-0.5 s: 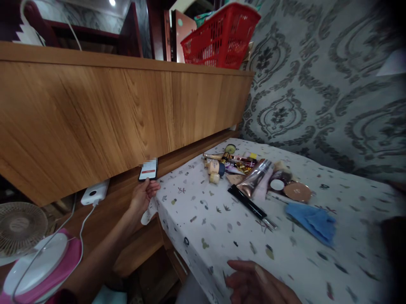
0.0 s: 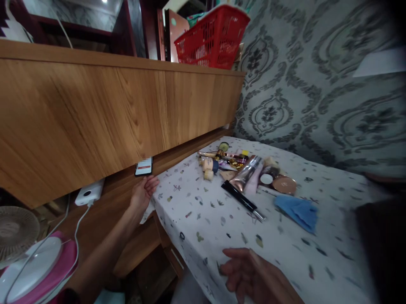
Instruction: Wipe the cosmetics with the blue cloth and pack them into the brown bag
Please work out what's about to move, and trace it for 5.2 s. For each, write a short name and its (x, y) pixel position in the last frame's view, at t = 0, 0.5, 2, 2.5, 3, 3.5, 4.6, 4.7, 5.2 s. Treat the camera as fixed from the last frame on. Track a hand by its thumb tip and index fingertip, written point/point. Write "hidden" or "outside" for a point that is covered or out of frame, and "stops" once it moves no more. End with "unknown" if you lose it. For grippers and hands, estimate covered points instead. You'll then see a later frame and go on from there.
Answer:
blue cloth: (297, 211) (297, 211) (306, 208) (290, 223) (285, 235) (285, 242) stops
red jar with rose-gold lid: (284, 186) (284, 186) (284, 186) (284, 186) (304, 194) (331, 205) (347, 212) (353, 213) (339, 213)
metallic rose-gold tube: (246, 173) (246, 173) (289, 154) (301, 157) (328, 170) (328, 170) hidden hidden hidden
left hand: (147, 177)/(153, 177) (204, 218)/(206, 220) (249, 177)/(266, 168) (283, 187)/(289, 178) (316, 199)/(314, 193) (328, 214)/(340, 207) (337, 210)/(350, 202) (355, 215)/(361, 203) (331, 208)/(346, 204)
right hand: (245, 244)/(226, 254) (265, 241)/(242, 245) (300, 219)/(296, 203) (296, 222)/(285, 206) (339, 224)/(326, 210) (350, 223)/(345, 214) (335, 221)/(335, 213) (340, 222)/(344, 216) (350, 223)/(345, 216)

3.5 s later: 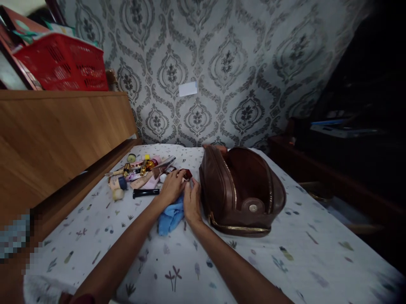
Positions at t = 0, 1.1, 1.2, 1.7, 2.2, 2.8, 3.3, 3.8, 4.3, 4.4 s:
red jar with rose-gold lid: (187, 175) (192, 175) (194, 174) (190, 178) (187, 182) (185, 191) (183, 211) (185, 211) stops
metallic rose-gold tube: (163, 165) hidden hidden hidden (183, 171) (176, 175) stops
left hand: (184, 182)/(187, 175) (186, 178)/(190, 170) (192, 176)/(193, 168) (183, 179)/(188, 173) (177, 185)/(182, 179) (165, 213)/(166, 209) (162, 211)/(163, 208) (165, 219)/(167, 221) (165, 217)/(168, 215) (163, 215)/(167, 212)
right hand: (187, 184)/(189, 178) (185, 186)/(187, 179) (187, 185)/(191, 178) (189, 183)/(192, 178) (183, 185)/(192, 179) (176, 191)/(186, 183) (172, 223)/(179, 198) (177, 215)/(184, 198) (173, 229)/(181, 202) (173, 228)/(181, 204)

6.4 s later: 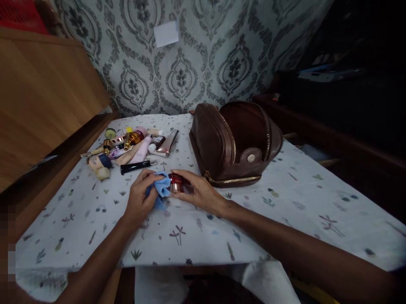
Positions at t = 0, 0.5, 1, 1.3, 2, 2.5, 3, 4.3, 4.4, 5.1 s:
blue cloth: (160, 187) (160, 187) (165, 189) (162, 185) (167, 189) (175, 194) (159, 189) (163, 193) (162, 194) (162, 184)
left hand: (157, 183)/(166, 180) (157, 184)/(165, 181) (159, 186)/(169, 184) (156, 185)/(166, 179) (158, 188)/(170, 182) (165, 194)/(180, 189) (159, 187)/(167, 179) (153, 195)/(165, 196) (153, 195)/(164, 195) (168, 192)/(165, 177)
right hand: (172, 195)/(169, 172) (172, 193)/(171, 177) (171, 194)/(175, 177) (172, 194)/(172, 172) (174, 197)/(171, 170) (174, 198)/(170, 167) (180, 201)/(165, 174) (185, 174)/(176, 186) (185, 176)/(176, 192) (174, 196)/(174, 173)

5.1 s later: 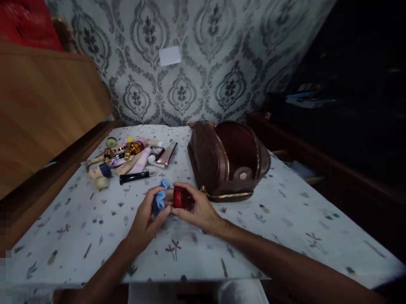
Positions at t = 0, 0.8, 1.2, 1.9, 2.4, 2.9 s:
blue cloth: (160, 198) (174, 195) (181, 173) (215, 144) (201, 149) (208, 148)
red jar with rose-gold lid: (180, 198) (186, 184) (203, 169) (242, 123) hidden hidden
left hand: (166, 206)/(164, 190) (179, 186)/(170, 178) (190, 174)/(180, 164) (216, 144)/(214, 148) (205, 144)/(207, 144) (210, 144)/(213, 142)
right hand: (171, 210)/(172, 186) (182, 194)/(190, 168) (217, 173)/(215, 144) (233, 126)/(241, 115) (196, 140)/(199, 137) (202, 140)/(206, 136)

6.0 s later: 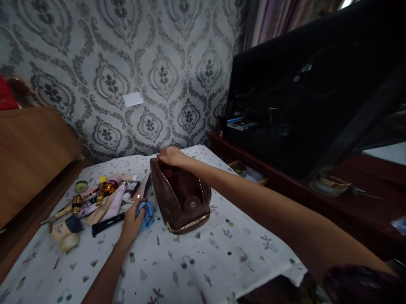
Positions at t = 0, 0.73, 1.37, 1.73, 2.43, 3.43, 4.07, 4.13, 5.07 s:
blue cloth: (147, 214) (147, 214) (147, 214) (147, 212) (148, 214) (132, 212) (115, 207) (114, 208) (113, 214)
left hand: (144, 207)/(147, 201) (144, 207)/(148, 203) (144, 208)/(148, 203) (144, 208)/(148, 202) (144, 208)/(148, 203) (129, 207)/(133, 199) (117, 186)/(113, 183) (117, 187)/(113, 183) unknown

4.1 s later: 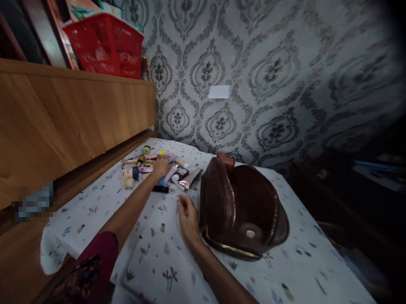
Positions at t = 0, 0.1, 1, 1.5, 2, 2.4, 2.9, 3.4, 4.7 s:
blue cloth: (162, 178) (161, 178) (162, 183) (163, 187) (167, 191) (161, 173) (173, 175) (163, 164) hidden
slim black tube: (160, 189) (160, 189) (160, 189) (160, 189) (160, 189) (160, 189) (160, 189) (143, 162) hidden
pale pink tube: (171, 172) (171, 172) (171, 172) (171, 172) (171, 172) (171, 172) (176, 168) (164, 153) (156, 156)
beige tube: (153, 175) (153, 175) (153, 175) (153, 175) (153, 175) hidden hidden hidden (147, 163)
right hand: (179, 202)/(178, 198) (179, 202)/(178, 198) (178, 203)/(176, 200) (174, 207)/(178, 191) (164, 213)/(167, 195) (166, 212)/(167, 196) stops

